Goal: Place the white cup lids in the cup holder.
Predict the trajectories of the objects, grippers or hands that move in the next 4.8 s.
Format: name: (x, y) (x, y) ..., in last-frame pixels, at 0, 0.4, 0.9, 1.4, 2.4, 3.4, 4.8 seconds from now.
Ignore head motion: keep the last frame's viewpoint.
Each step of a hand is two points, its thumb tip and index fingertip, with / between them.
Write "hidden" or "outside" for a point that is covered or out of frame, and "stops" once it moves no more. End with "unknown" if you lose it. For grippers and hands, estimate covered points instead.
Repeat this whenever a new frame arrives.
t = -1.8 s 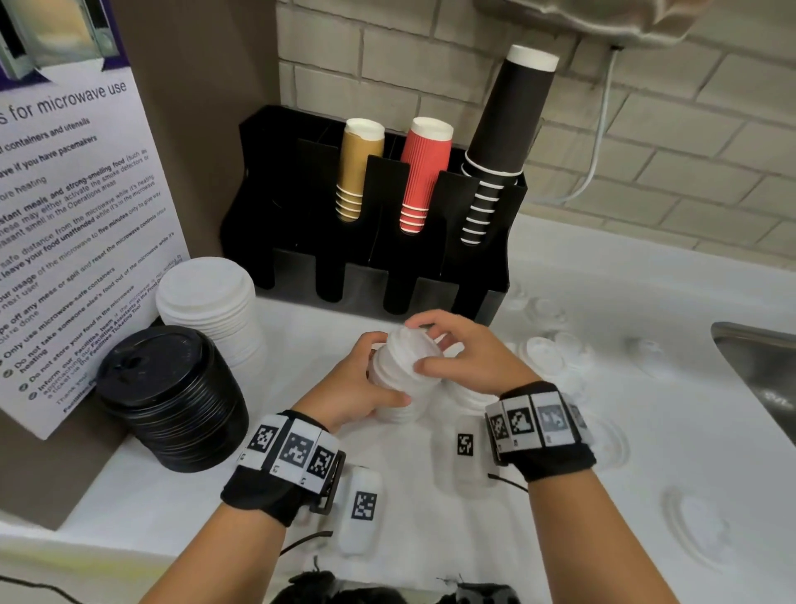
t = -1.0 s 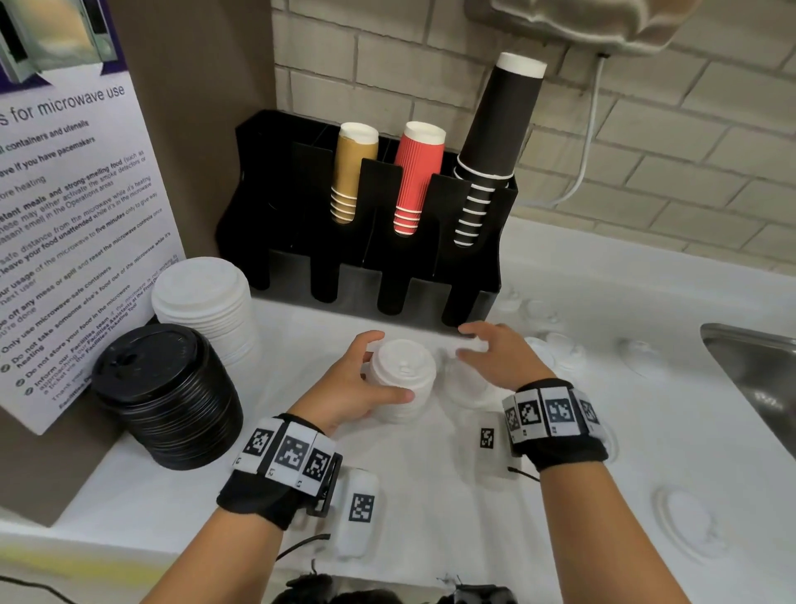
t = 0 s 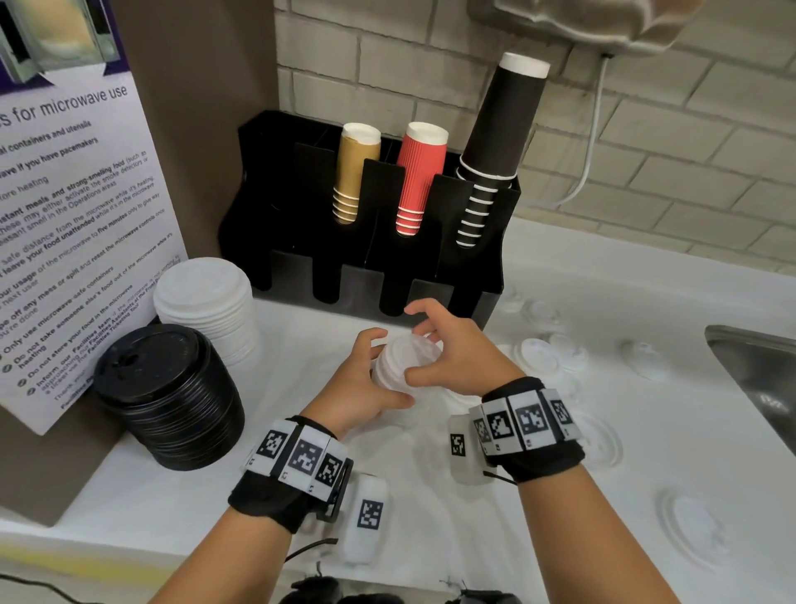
tall stack of small white lids: (400, 376) (400, 375) (408, 379) (403, 379) (412, 382) (446, 381) (471, 380)
small white cup lid: hidden hidden (460, 369) (435, 348) hidden hidden hidden
small white cup lid: hidden hidden hidden hidden (498, 365) (465, 367) hidden
left hand: (414, 399)/(391, 331) (414, 402)/(396, 336) (418, 396)/(403, 339) (414, 396)/(402, 338) (417, 399)/(416, 344) (457, 400)/(447, 343) (483, 391)/(464, 341)
right hand: (402, 376)/(402, 310) (393, 387)/(391, 313) (456, 391)/(450, 351) (426, 357)/(436, 325) (496, 371)/(493, 359) (456, 376)/(478, 335) (563, 448)/(583, 395)

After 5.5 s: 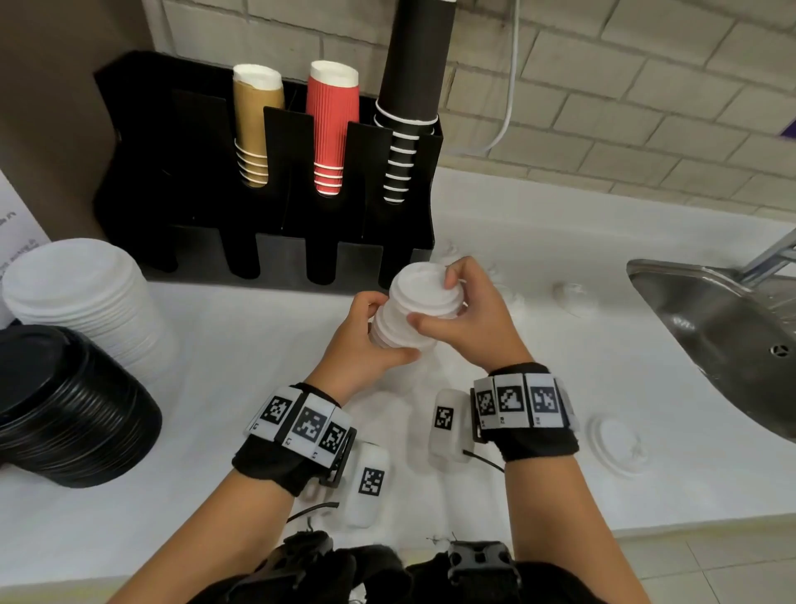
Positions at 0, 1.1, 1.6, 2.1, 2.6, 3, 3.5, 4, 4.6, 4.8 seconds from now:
small white cup lid: (619, 443) hidden hidden (541, 355) (413, 309) (411, 313) hidden hidden hidden hidden
small white cup lid: (476, 312) (476, 312) (476, 312) (476, 312) hidden hidden hidden hidden (439, 288) (423, 311)
left hand: (419, 349)/(391, 299) (417, 360)/(401, 302) (418, 358)/(397, 290) (419, 348)/(379, 288) (423, 348)/(391, 299) (422, 349)/(388, 301) (423, 354)/(405, 316) (425, 350)/(407, 315) (426, 346)/(409, 314) (427, 346)/(401, 299)
right hand: (408, 321)/(446, 288) (545, 364)/(590, 358) (567, 415)/(595, 419) (517, 352)/(534, 331) (407, 318)/(405, 281) (403, 328)/(395, 283) (442, 319)/(436, 292) (444, 337)/(417, 306) (439, 289)/(445, 257) (424, 316)/(425, 283)

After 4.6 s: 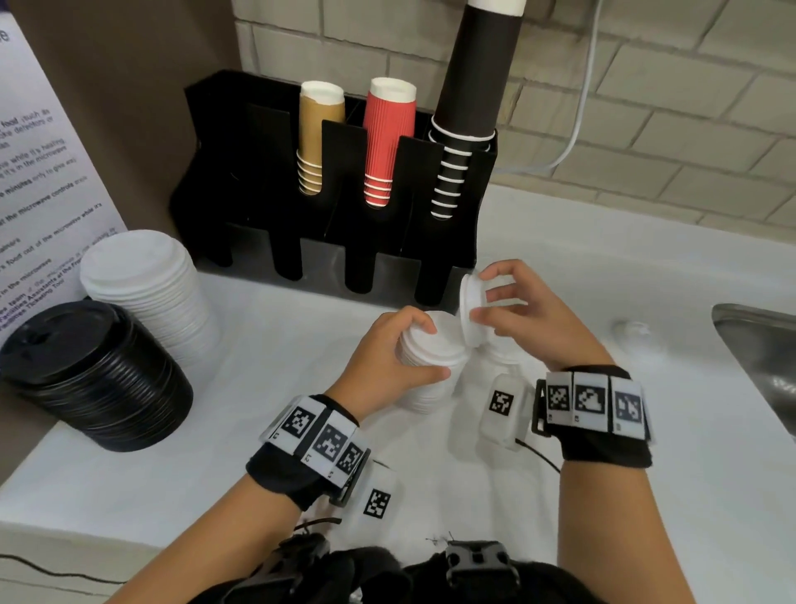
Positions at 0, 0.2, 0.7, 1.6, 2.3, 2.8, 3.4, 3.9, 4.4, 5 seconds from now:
small white cup lid: (471, 310) (451, 332) (438, 332) hidden hidden hidden hidden hidden hidden hidden
small white cup lid: hidden hidden hidden (494, 338) (469, 319) (442, 333) hidden hidden hidden hidden
small white cup lid: (504, 349) (504, 349) (504, 349) (504, 349) (504, 349) (504, 349) (504, 349) (531, 375) (466, 333) (444, 335)
left hand: (448, 369)/(434, 333) (450, 370)/(429, 316) (449, 370)/(417, 311) (447, 362)/(422, 327) (447, 367)/(426, 320) (448, 374)/(413, 298) (451, 375)/(429, 331) (448, 375)/(431, 331) (455, 374)/(416, 298) (452, 375)/(394, 280)
right hand: (469, 311)/(479, 278) (449, 338)/(454, 303) (431, 348)/(420, 315) (495, 363)/(483, 320) (469, 322)/(469, 295) (435, 350)/(426, 310) (513, 360)/(521, 338) (523, 375)/(522, 350) (460, 338)/(464, 296) (431, 352)/(419, 315)

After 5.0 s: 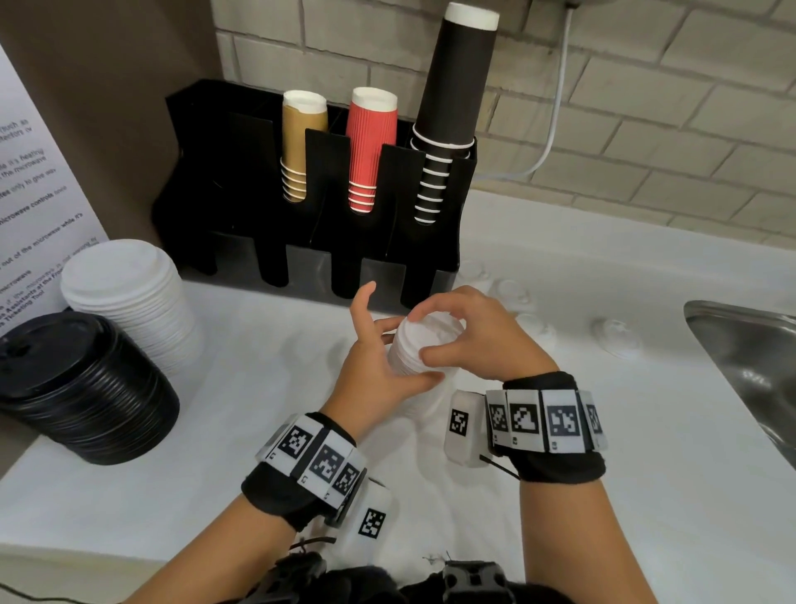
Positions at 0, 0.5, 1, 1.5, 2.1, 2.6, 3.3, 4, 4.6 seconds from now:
tall stack of small white lids: (422, 364) (424, 360) (424, 360) (417, 362) (382, 360) (382, 360) (382, 360) (382, 360) (391, 352)
small white cup lid: (536, 330) (536, 330) (514, 346) (475, 321) (436, 310) (417, 299) (400, 297) (437, 248) (405, 304)
left hand: (439, 376)/(380, 284) (440, 370)/(416, 332) (441, 371)/(418, 331) (443, 372)/(409, 307) (454, 351)/(452, 332) (436, 334)/(448, 328) (417, 314)/(424, 319) (403, 290)/(389, 262) (427, 347)/(416, 304)
right hand: (418, 354)/(405, 318) (513, 345)/(530, 331) (504, 353)/(525, 328) (496, 327)/(489, 294) (469, 331)/(471, 275) (462, 330)/(455, 262) (444, 333)/(427, 259) (457, 278)/(452, 229) (427, 346)/(413, 298)

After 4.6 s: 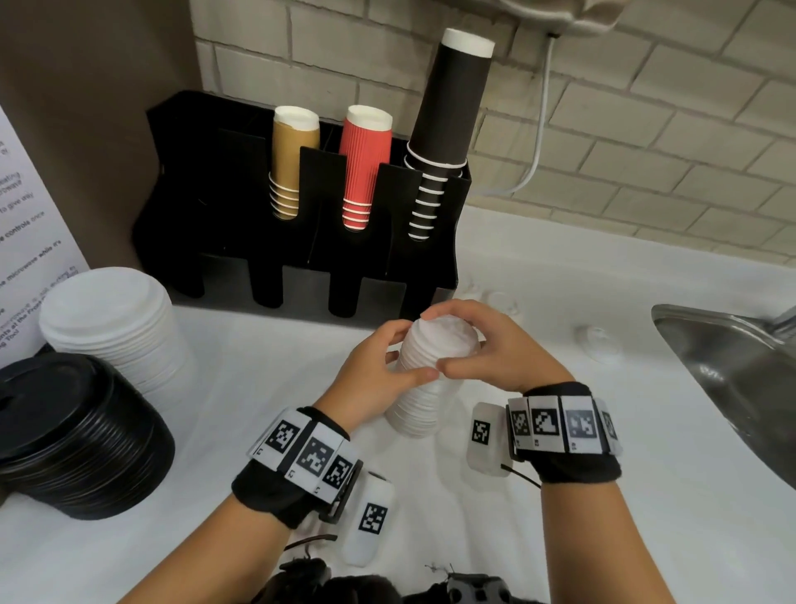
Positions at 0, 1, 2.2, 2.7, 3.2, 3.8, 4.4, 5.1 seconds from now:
tall stack of small white lids: (425, 384) (440, 388) (460, 389) (453, 390) (451, 379) (447, 375) (448, 376) (453, 382)
small white cup lid: (500, 304) hidden (496, 310) (449, 346) hidden hidden hidden hidden
small white cup lid: (468, 290) (468, 290) (468, 290) (468, 290) hidden hidden (468, 308) (456, 342)
left hand: (438, 368)/(421, 323) (442, 380)/(443, 344) (452, 387)/(439, 343) (456, 385)/(405, 299) (451, 386)/(429, 345) (447, 377)/(428, 346) (458, 380)/(430, 340) (464, 382)/(436, 338)
right hand: (438, 367)/(423, 320) (473, 316)/(480, 313) (482, 316)/(490, 289) (445, 376)/(433, 334) (466, 309)/(468, 304) (445, 311)/(471, 311) (462, 320)/(466, 297) (453, 364)/(454, 330)

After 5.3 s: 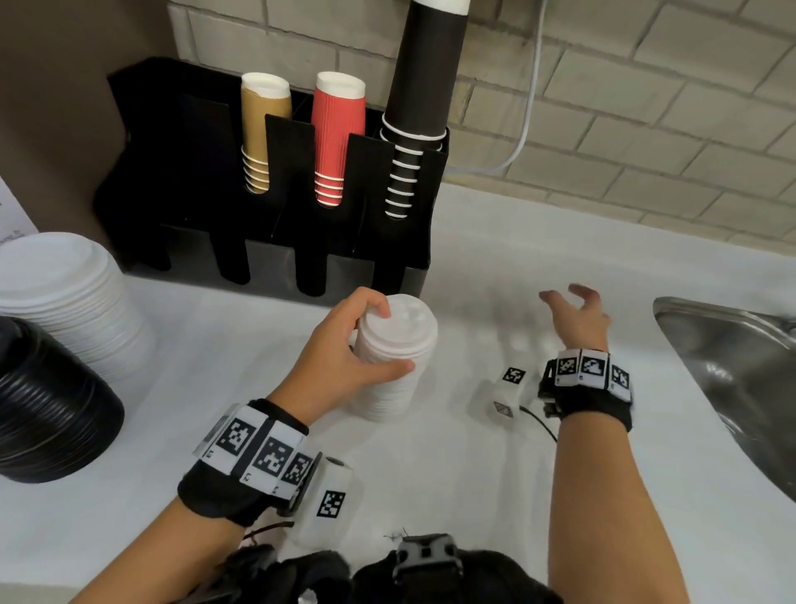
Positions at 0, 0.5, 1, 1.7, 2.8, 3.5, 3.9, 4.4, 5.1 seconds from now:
tall stack of small white lids: (392, 356) (392, 356) (393, 358) (391, 361) (413, 310) (384, 302) stops
short stack of small white lids: hidden hidden hidden hidden hidden (426, 247) (246, 264) (192, 285) (199, 216)
small white cup lid: (560, 323) (516, 305) (476, 289) (409, 322) hidden hidden hidden hidden hidden
left hand: (410, 363)/(388, 319) (412, 357)/(390, 318) (410, 353)/(388, 301) (404, 364)/(379, 307) (407, 349)/(371, 291) (311, 299)/(293, 267) (236, 239)/(249, 214) (188, 248)/(224, 225) (158, 245)/(198, 246)
right hand: (541, 290)/(565, 286) (546, 347)/(567, 347) (475, 314)/(485, 267) (401, 346)/(408, 309) (414, 308)/(430, 266) (407, 274)/(432, 236) (233, 301)/(256, 254) (182, 317)/(172, 237) (194, 253)/(182, 180)

